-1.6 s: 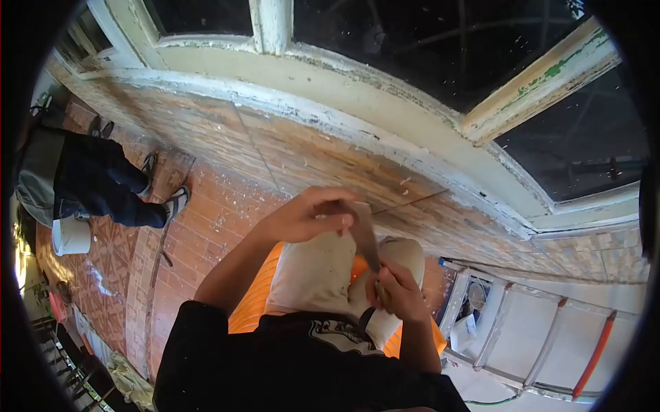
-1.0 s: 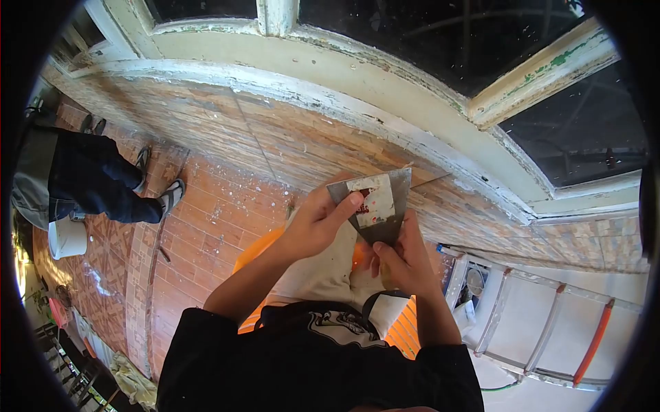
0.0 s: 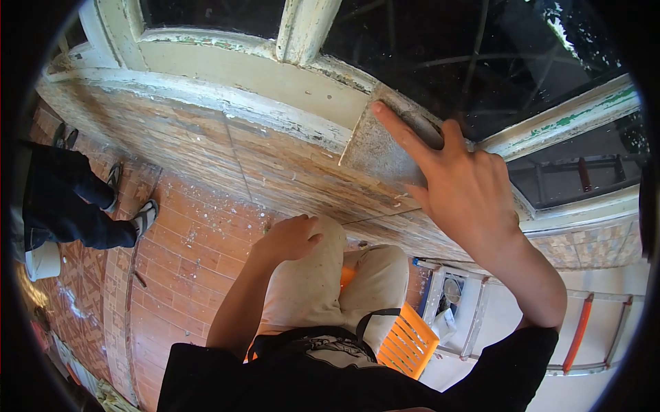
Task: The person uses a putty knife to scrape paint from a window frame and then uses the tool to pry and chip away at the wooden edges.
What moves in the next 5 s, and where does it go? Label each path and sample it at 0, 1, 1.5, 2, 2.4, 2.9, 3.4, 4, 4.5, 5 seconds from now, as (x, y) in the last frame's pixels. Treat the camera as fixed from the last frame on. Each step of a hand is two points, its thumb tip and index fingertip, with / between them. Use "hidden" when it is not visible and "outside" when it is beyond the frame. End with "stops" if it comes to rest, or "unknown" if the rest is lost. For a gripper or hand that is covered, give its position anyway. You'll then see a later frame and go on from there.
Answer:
metal putty knife with yellowish handle: (402, 154) (424, 157) (417, 153) (424, 152) (385, 145) (431, 160) (430, 156) (430, 153) (425, 155) (414, 159)
left hand: (318, 235)/(312, 224) (315, 256)/(305, 250) (316, 246)/(306, 240) (325, 245)/(314, 243) (326, 248)/(314, 247) (330, 250)/(316, 249) (330, 241)/(317, 241) (328, 215)/(320, 234) (295, 195)/(294, 216) unknown
right hand: (414, 179)/(386, 110) (445, 195)/(403, 112) (431, 174)/(391, 107) (437, 175)/(401, 113) (410, 165)/(364, 101) (449, 187)/(405, 116) (450, 184)/(406, 116) (448, 177)/(406, 107) (431, 186)/(396, 111) (420, 193)/(389, 112)

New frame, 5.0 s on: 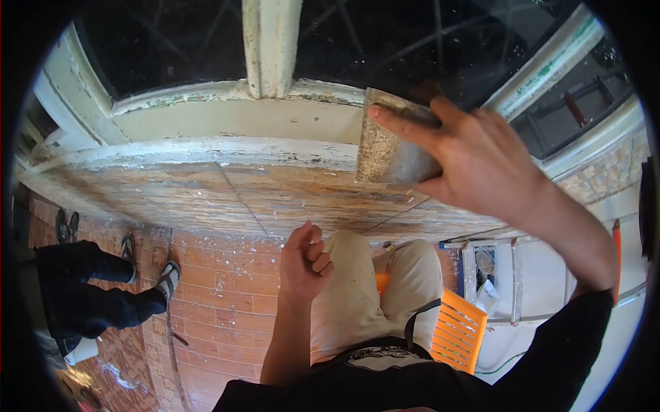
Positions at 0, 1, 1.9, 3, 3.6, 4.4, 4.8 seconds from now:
metal putty knife with yellowish handle: (416, 154) (430, 169) (433, 163) (388, 176) (436, 225) (449, 209) (445, 203)
right hand: (431, 185)/(378, 117) (434, 196)/(407, 120) (446, 180)/(392, 124) (394, 187)/(355, 162) (447, 199)/(422, 193) (477, 175)/(445, 129) (467, 175)/(446, 142)

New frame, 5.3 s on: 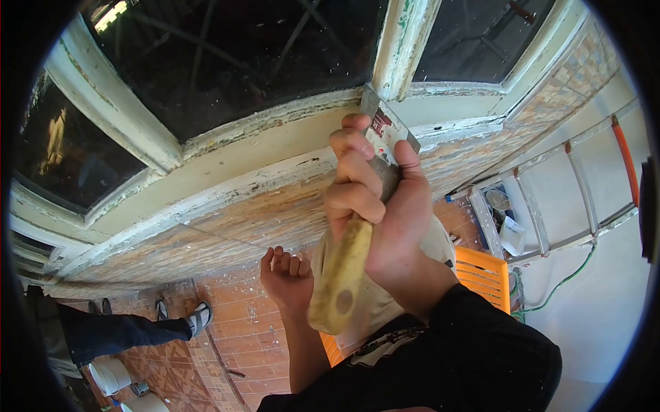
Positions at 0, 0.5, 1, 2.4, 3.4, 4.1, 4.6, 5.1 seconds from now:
metal putty knife with yellowish handle: (377, 180) (357, 195) (353, 188) (350, 188) (367, 193) (356, 193) (377, 185) (389, 189)
right hand: (404, 138)/(364, 118) (383, 156)/(331, 134) (380, 154)/(336, 133) (379, 155)/(335, 144) (392, 159)/(354, 138) (381, 153)/(345, 143) (395, 134)/(361, 133) (411, 143)/(368, 143)

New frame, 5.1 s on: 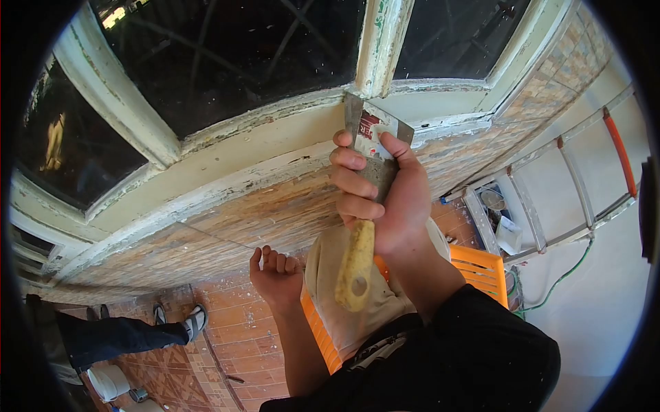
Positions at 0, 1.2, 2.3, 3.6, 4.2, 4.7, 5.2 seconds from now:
metal putty knife with yellowish handle: (373, 177) (372, 178) (395, 171) (285, 147) (308, 137) (294, 140) (289, 138)
left hand: (257, 248)/(263, 253) (255, 250)/(262, 255) (255, 250)/(262, 257) (249, 254)/(255, 259) (242, 260)/(247, 265) stops
right hand: (393, 133)/(352, 135) (397, 132)/(349, 142) (379, 172)/(373, 147) (324, 157)/(227, 131) (335, 137)/(246, 116) (307, 145)/(235, 124) (302, 136)/(231, 124)

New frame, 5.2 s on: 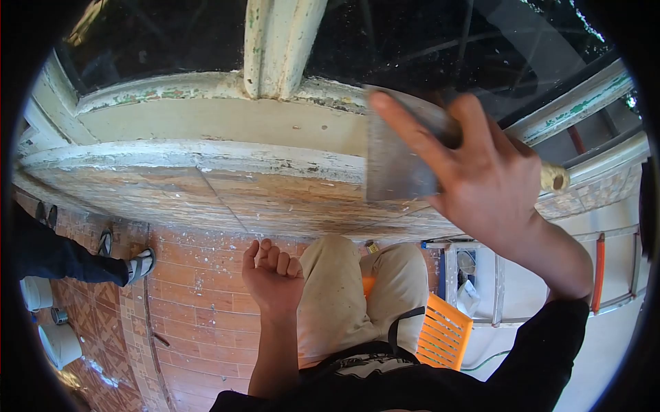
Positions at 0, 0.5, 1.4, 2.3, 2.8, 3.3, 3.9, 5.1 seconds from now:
metal putty knife with yellowish handle: (428, 160) (430, 155) (457, 151) (439, 148) (456, 152) (455, 143) (472, 149) (435, 141)
left hand: (255, 242)/(263, 249) (257, 242)/(266, 250) (247, 243)/(258, 251) (244, 242)/(255, 249) (235, 246)/(247, 253) (247, 246)/(259, 253) stops
right hand: (423, 159)/(384, 104) (432, 153)/(386, 101) (468, 142)/(405, 103) (464, 135)/(397, 100) (474, 133)/(401, 99) (482, 130)/(411, 98) (485, 138)/(425, 106) (452, 130)/(368, 84)

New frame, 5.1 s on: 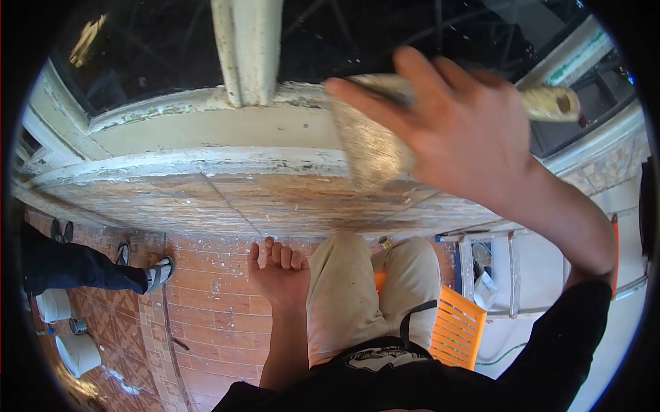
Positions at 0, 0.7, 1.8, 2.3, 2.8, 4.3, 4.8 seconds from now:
metal putty knife with yellowish handle: (407, 126) (425, 139) (363, 136) (343, 148) (369, 249) (357, 206) (342, 207)
left hand: (254, 245)/(266, 252) (247, 244)/(259, 246) (250, 244)/(262, 249) (245, 246)/(257, 251) (324, 245)/(340, 228) (273, 119)/(285, 119) (267, 106)/(282, 107)
right hand: (426, 113)/(334, 81) (440, 129)/(369, 90) (396, 116)/(306, 77) (357, 138)/(316, 88) (365, 276)/(378, 205) (420, 238)/(363, 178) (397, 247)/(343, 183)

